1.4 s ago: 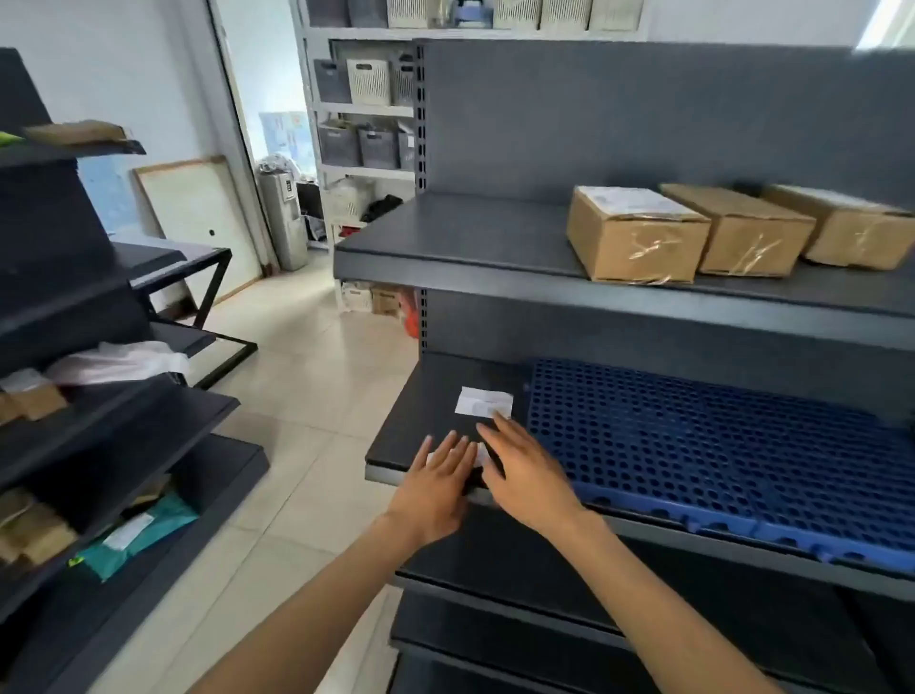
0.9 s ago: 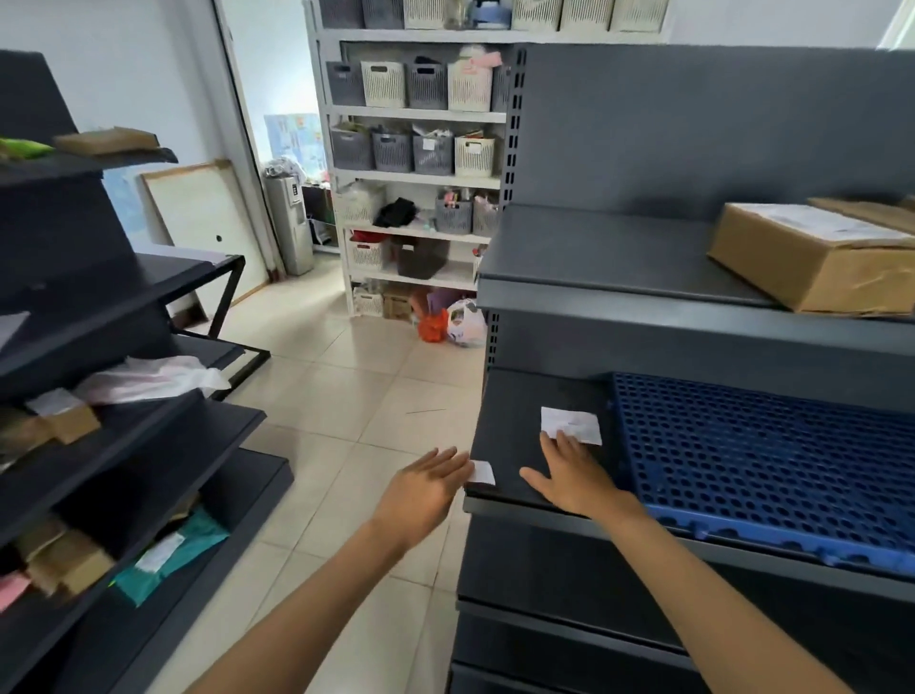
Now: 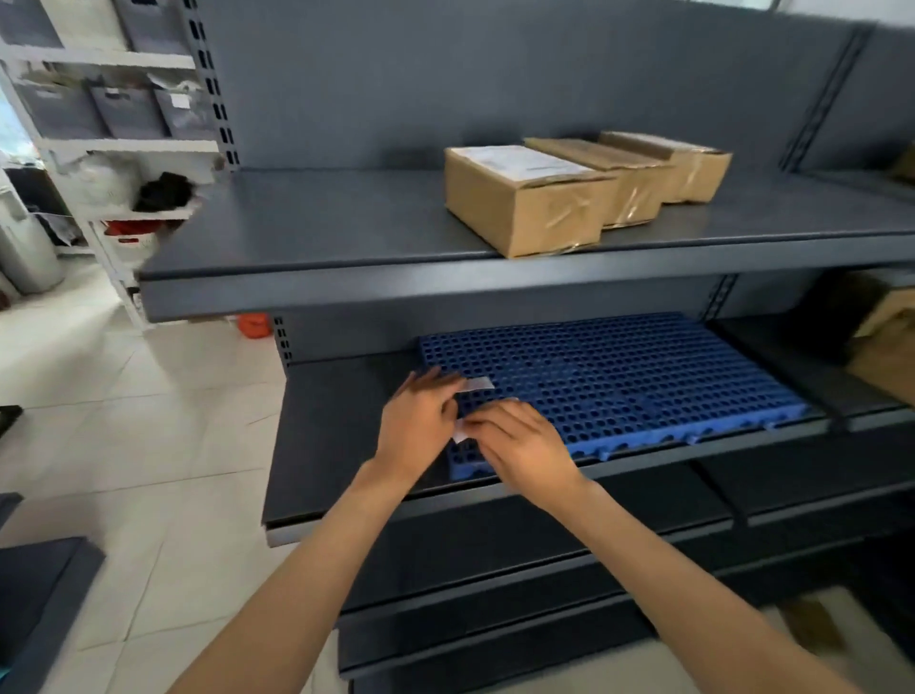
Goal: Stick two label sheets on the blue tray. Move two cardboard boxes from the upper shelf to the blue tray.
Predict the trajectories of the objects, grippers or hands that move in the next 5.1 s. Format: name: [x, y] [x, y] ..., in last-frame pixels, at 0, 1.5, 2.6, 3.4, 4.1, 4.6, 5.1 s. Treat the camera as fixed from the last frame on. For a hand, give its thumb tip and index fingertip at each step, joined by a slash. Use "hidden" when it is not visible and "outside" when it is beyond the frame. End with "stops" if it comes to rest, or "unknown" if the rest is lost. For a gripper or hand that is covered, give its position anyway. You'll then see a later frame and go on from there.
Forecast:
narrow white label sheet: [475, 385] [568, 424] stops
wide white label sheet: [460, 431] [713, 389] [719, 394] [702, 395] stops
flat cardboard box with shipping label: [526, 197] [526, 197] [526, 197] [526, 197] [526, 197] [558, 217] [497, 445]
flat plain cardboard box: [612, 180] [612, 180] [612, 180] [612, 180] [612, 180] [638, 187] [599, 409]
left hand: [442, 407]/[466, 384] [670, 482]/[670, 473] [743, 440]/[740, 400] [730, 422]/[721, 383] [596, 230]/[594, 117] [589, 327]/[607, 229] [552, 547]/[550, 483]
right hand: [483, 431]/[468, 429] [748, 402]/[749, 399] [755, 444]/[731, 407] [749, 410]/[720, 371] [610, 203]/[634, 96] [638, 253]/[651, 207] [598, 520]/[614, 460]

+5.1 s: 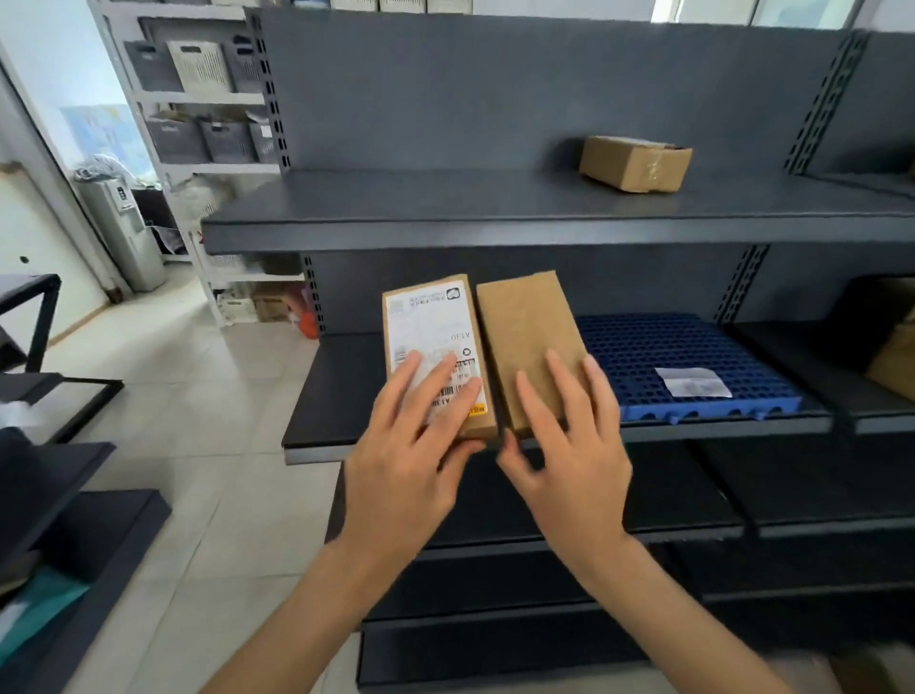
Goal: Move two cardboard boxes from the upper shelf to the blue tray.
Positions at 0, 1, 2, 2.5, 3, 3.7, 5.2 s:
flat cardboard box with shipping label: [436, 355] [461, 323] [450, 325] stops
flat plain cardboard box: [532, 343] [503, 316] stops
small cardboard box with shipping label: [635, 163] [635, 163] [635, 163] [641, 154] [643, 237] [574, 321] [542, 324]
left hand: [472, 436]/[467, 378] [471, 347]/[469, 315] [635, 249]/[662, 228] [697, 180]/[671, 130] [712, 302]/[722, 239] [535, 346]/[537, 309] [536, 339]/[534, 293]
right hand: [514, 423]/[528, 373] [502, 346]/[496, 321] [653, 319]/[635, 306] [752, 175]/[735, 165] [748, 279]/[764, 190] [613, 350]/[606, 312] [567, 335]/[562, 298]

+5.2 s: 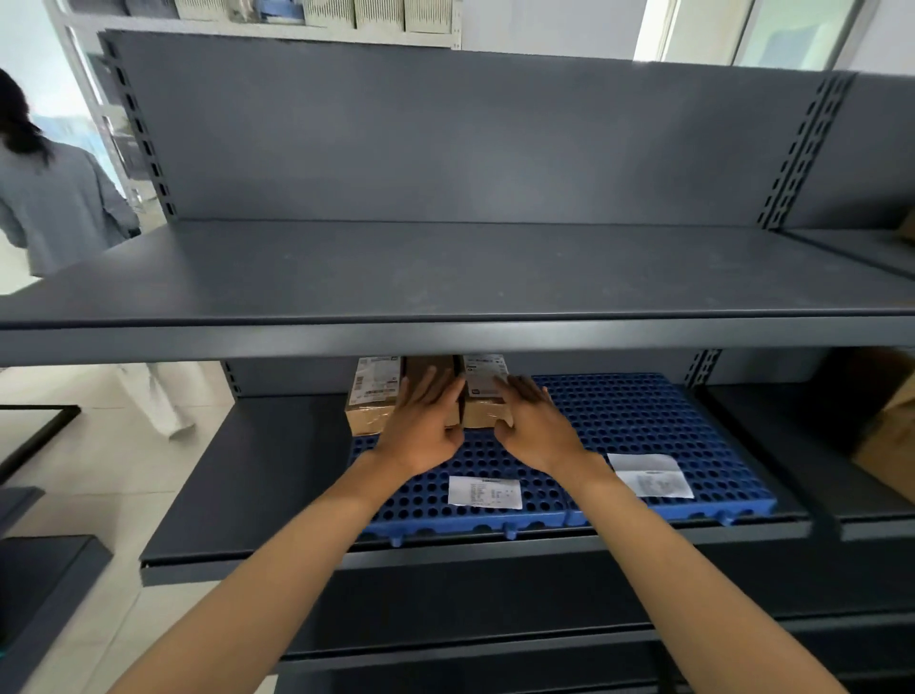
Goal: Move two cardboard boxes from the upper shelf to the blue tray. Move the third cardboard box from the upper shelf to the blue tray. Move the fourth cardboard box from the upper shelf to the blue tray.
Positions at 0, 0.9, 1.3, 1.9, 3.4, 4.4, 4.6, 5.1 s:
long taped cardboard box: hidden outside outside [826, 414] [597, 403] [586, 398] [557, 393] [557, 393]
left hand: [461, 426]/[461, 369] outside outside outside [638, 401]/[611, 357] [608, 409]/[622, 345] [673, 406]/[691, 341] [881, 402]/[884, 354]
right hand: [500, 421]/[497, 374] outside outside outside [637, 413]/[633, 368] [622, 418]/[639, 365] [682, 412]/[697, 355] outside

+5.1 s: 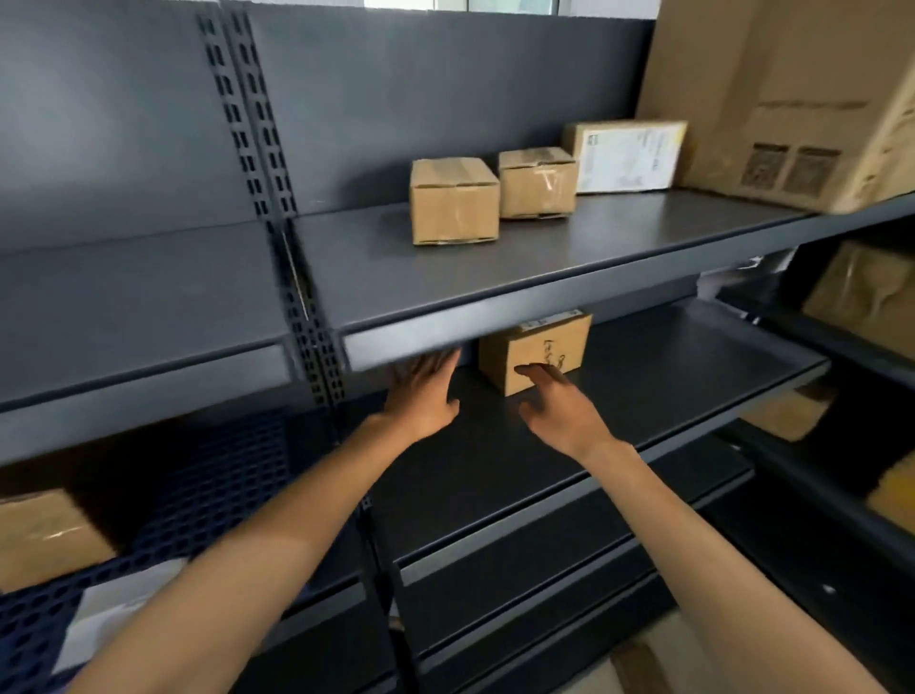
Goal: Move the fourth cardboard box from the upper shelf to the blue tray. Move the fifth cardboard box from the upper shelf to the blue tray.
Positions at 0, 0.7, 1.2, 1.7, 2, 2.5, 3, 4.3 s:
long taped cardboard box: [57, 527] [57, 527] [57, 527] [57, 527] [70, 519] [85, 510] [104, 501] [60, 513]
cardboard box with handwriting: [536, 349] [552, 365] [424, 394] [195, 471] [181, 474] stops
left hand: [458, 396]/[456, 340] [560, 374]/[563, 332] [428, 389]/[427, 339] [177, 465]/[189, 411] [90, 515]/[50, 420] [89, 523]/[76, 444] [109, 523]/[99, 446] [597, 259]/[648, 167]
right hand: [523, 403]/[518, 367] [562, 381]/[564, 327] [432, 390]/[426, 332] [208, 474]/[187, 407] [182, 509]/[159, 435] [161, 504]/[126, 442] [157, 498]/[129, 437] [648, 297]/[615, 254]

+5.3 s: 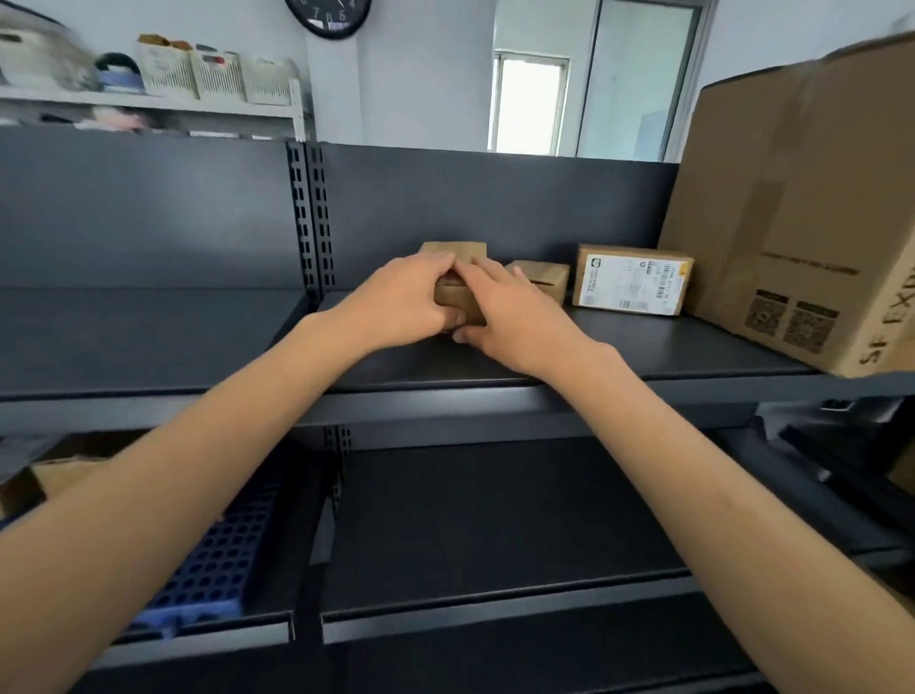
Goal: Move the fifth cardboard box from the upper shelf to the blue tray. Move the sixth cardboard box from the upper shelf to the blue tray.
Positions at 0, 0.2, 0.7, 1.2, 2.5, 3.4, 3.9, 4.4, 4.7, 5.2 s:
small plain cardboard box: [455, 278] [424, 266] outside outside outside hidden hidden hidden hidden outside
small taped cardboard box: [540, 280] [540, 280] [540, 280] [540, 280] [540, 280] [540, 280] [540, 280] [535, 292] [495, 290] [206, 286]
left hand: [462, 320]/[459, 287] [415, 319]/[423, 268] outside outside outside outside [458, 418]/[496, 342] [478, 299]/[486, 242] [487, 318]/[481, 243] [196, 387]/[201, 253]
right hand: [456, 334]/[454, 265] [428, 330]/[411, 257] outside outside outside outside [464, 454]/[470, 378] [511, 307]/[532, 239] [490, 323]/[490, 274] [217, 379]/[184, 265]

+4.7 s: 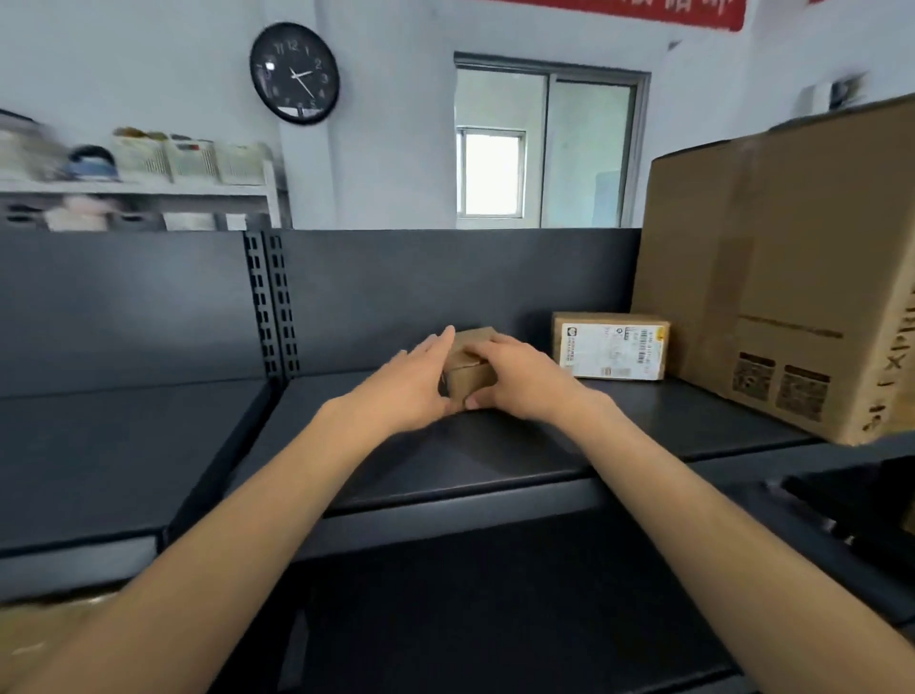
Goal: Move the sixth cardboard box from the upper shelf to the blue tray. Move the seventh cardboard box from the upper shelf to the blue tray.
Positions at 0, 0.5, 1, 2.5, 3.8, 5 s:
small taped cardboard box: [470, 366] [117, 419] outside outside hidden hidden
slim box with white and yellow label: [610, 348] [610, 348] [610, 348] [610, 348] [610, 348] [592, 358]
left hand: [462, 405]/[451, 324] [91, 561]/[101, 393] unknown
right hand: [466, 408]/[463, 353] [123, 541]/[83, 405] unknown

